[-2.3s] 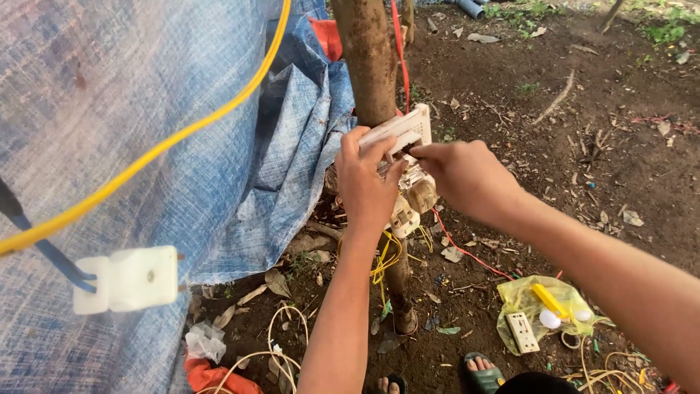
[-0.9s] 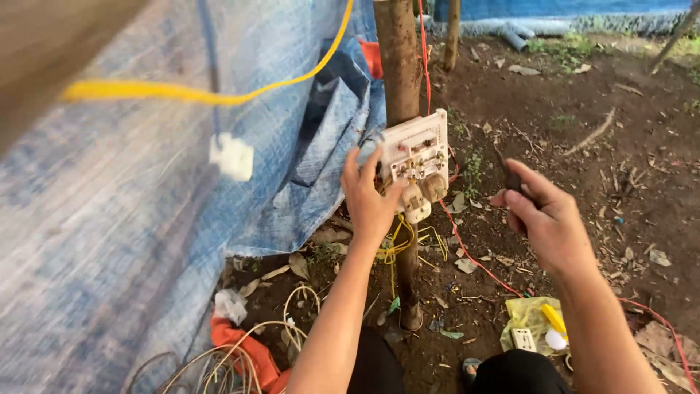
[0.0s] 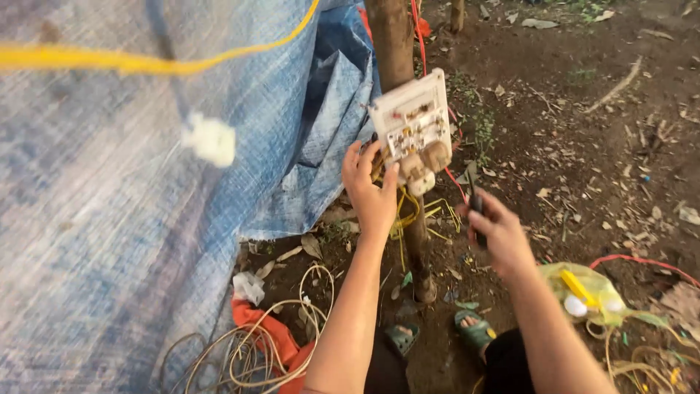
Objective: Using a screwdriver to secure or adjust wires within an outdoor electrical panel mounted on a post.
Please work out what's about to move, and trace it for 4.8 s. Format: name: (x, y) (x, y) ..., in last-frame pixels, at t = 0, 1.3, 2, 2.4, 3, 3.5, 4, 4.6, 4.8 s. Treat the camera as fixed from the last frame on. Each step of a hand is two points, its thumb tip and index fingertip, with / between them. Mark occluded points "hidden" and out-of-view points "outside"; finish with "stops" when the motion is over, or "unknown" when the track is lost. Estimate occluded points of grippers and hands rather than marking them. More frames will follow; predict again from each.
black-handled screwdriver: (476, 208) (467, 188) (482, 142) (480, 139) (472, 133) (470, 133) (472, 134) (475, 132) (476, 145)
left hand: (393, 164)/(378, 143) (411, 144)/(381, 120) (415, 135)/(408, 116) (413, 135)/(400, 117) (410, 142)/(397, 118) stops
right hand: (472, 217)/(475, 190) (463, 207)/(470, 171) (477, 157)/(492, 138) (475, 150)/(493, 138) (469, 145)/(496, 133) (466, 147)/(498, 130) (476, 150)/(509, 132) (471, 150)/(506, 136) (464, 156)/(497, 140)

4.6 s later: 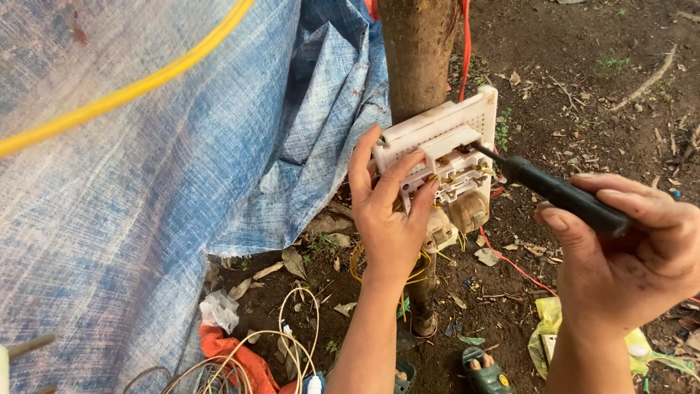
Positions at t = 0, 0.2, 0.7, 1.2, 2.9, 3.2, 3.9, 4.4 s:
black-handled screwdriver: (550, 188) (552, 211) (511, 206) (517, 204) (639, 313) (589, 291) (492, 249) (529, 249)
right hand: (539, 214)/(606, 207) (528, 223)/(593, 214) (503, 231)/(568, 218) (508, 232)/(547, 209) (627, 326)/(660, 313) (585, 309)/(615, 301) (496, 277)/(521, 268) (529, 265)/(557, 261)

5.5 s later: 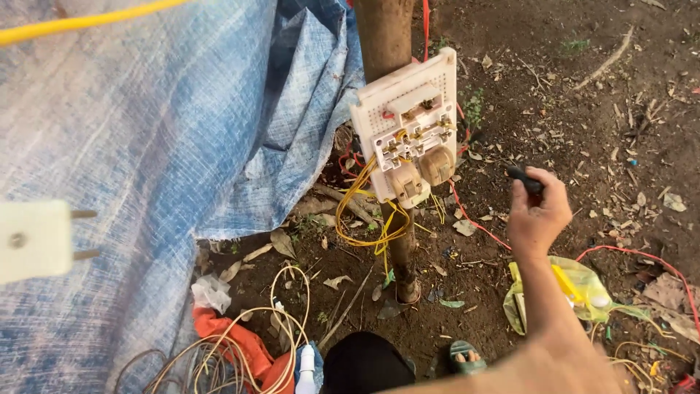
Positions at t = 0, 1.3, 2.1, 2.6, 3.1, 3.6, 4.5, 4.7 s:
black-handled screwdriver: (525, 180) (455, 212) (461, 221) (480, 229) (469, 220) (475, 230) (452, 243) (447, 243)
left hand: (488, 243)/(493, 237) (421, 223)/(416, 205) (418, 210)/(388, 192) (415, 204)/(396, 186) (425, 202)/(398, 181) (418, 205)/(394, 181) stops
right hand: (521, 182)/(535, 170) (460, 238)/(482, 225) (466, 242)/(488, 229) (481, 248)/(502, 232) (471, 236)/(483, 227) (477, 254)/(495, 238) (456, 265)/(474, 253) (451, 265)/(467, 254)

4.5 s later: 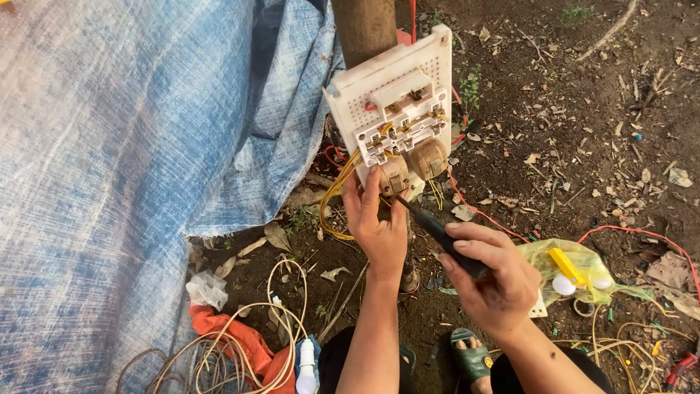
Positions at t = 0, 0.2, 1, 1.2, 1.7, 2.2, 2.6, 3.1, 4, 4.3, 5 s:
black-handled screwdriver: (440, 234) (434, 234) (434, 228) (433, 229) (448, 234) (488, 242) (513, 249) (499, 244) (543, 330) (521, 335) (514, 282)
short thin wire piece: hidden hidden hidden hidden (382, 213) (437, 235) (458, 233) (458, 233) (438, 264) (448, 263) (478, 261)
left hand: (401, 193)/(378, 168) (402, 191)/(379, 168) (391, 192)/(387, 190) (389, 192)/(385, 192) (383, 216)/(381, 213) (427, 231)/(429, 232) (440, 240)/(444, 229) (450, 236)/(449, 234) (442, 271)/(443, 266) (457, 276)/(462, 271) (466, 268)/(468, 234)
right hand: (445, 257)/(462, 245) (439, 256)/(455, 245) (439, 251)/(455, 243) (439, 251)/(455, 245) (458, 255)/(476, 244) (449, 233)/(450, 217) (473, 238)/(469, 235) (467, 238)/(461, 234) (533, 328)/(532, 326) (509, 330)/(509, 328) (490, 276)/(491, 260)

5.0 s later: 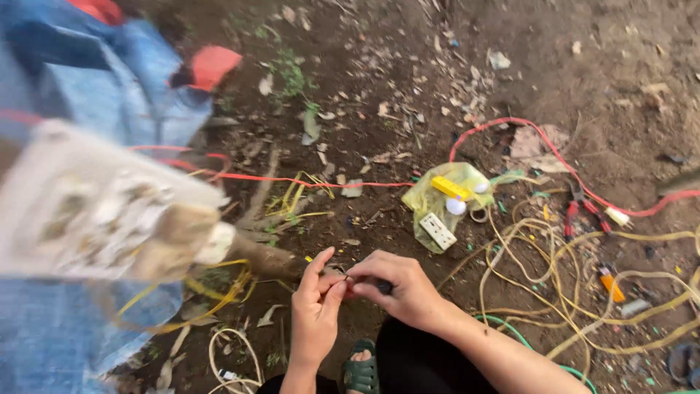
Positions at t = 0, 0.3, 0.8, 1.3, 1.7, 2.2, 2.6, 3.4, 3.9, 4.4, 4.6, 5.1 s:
black-handled screwdriver: (382, 286) (374, 304) (286, 264) (260, 262) (302, 229) (314, 280) (315, 295) (325, 288) (397, 240) (447, 235) (456, 234) (458, 235)
short thin wire piece: (348, 278) (338, 305) (314, 300) (289, 295) (270, 292) (282, 282) (286, 293) (293, 295) (358, 254) hidden hidden hidden
left hand: (344, 286)/(333, 252) (336, 309)/(309, 267) (260, 294)/(263, 286) (249, 297)/(253, 284) (255, 295)/(260, 285) (278, 292)/(284, 279) (291, 295)/(298, 282) (289, 300)/(286, 288) (292, 312)/(290, 299) (397, 327)/(398, 306) (395, 316)/(396, 302) (398, 315)/(399, 301)
right hand: (361, 289)/(354, 276) (346, 314)/(336, 307) (265, 261)/(247, 260) (242, 248)/(235, 251) (277, 214)/(264, 214) (283, 285)/(274, 284) (290, 306)/(278, 304) (301, 299)/(292, 303) (376, 251)/(369, 244) (459, 244)/(459, 242) (448, 236)/(448, 234) (449, 240)/(452, 228)

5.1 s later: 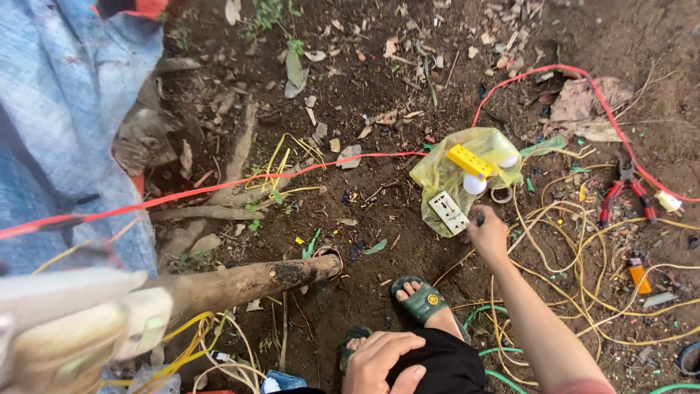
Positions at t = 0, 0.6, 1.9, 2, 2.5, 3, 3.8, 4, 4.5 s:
black-handled screwdriver: (479, 219) (545, 295) outside outside outside outside outside outside outside
left hand: (419, 370)/(420, 346) outside (206, 338)/(132, 377) (205, 332)/(125, 379) (202, 336)/outside (208, 332)/(136, 385) (200, 325)/(121, 379) (202, 324)/(122, 376) (208, 323)/(111, 393)
right hand: (469, 225)/(472, 209) (495, 296)/(499, 268) outside outside outside outside outside outside outside

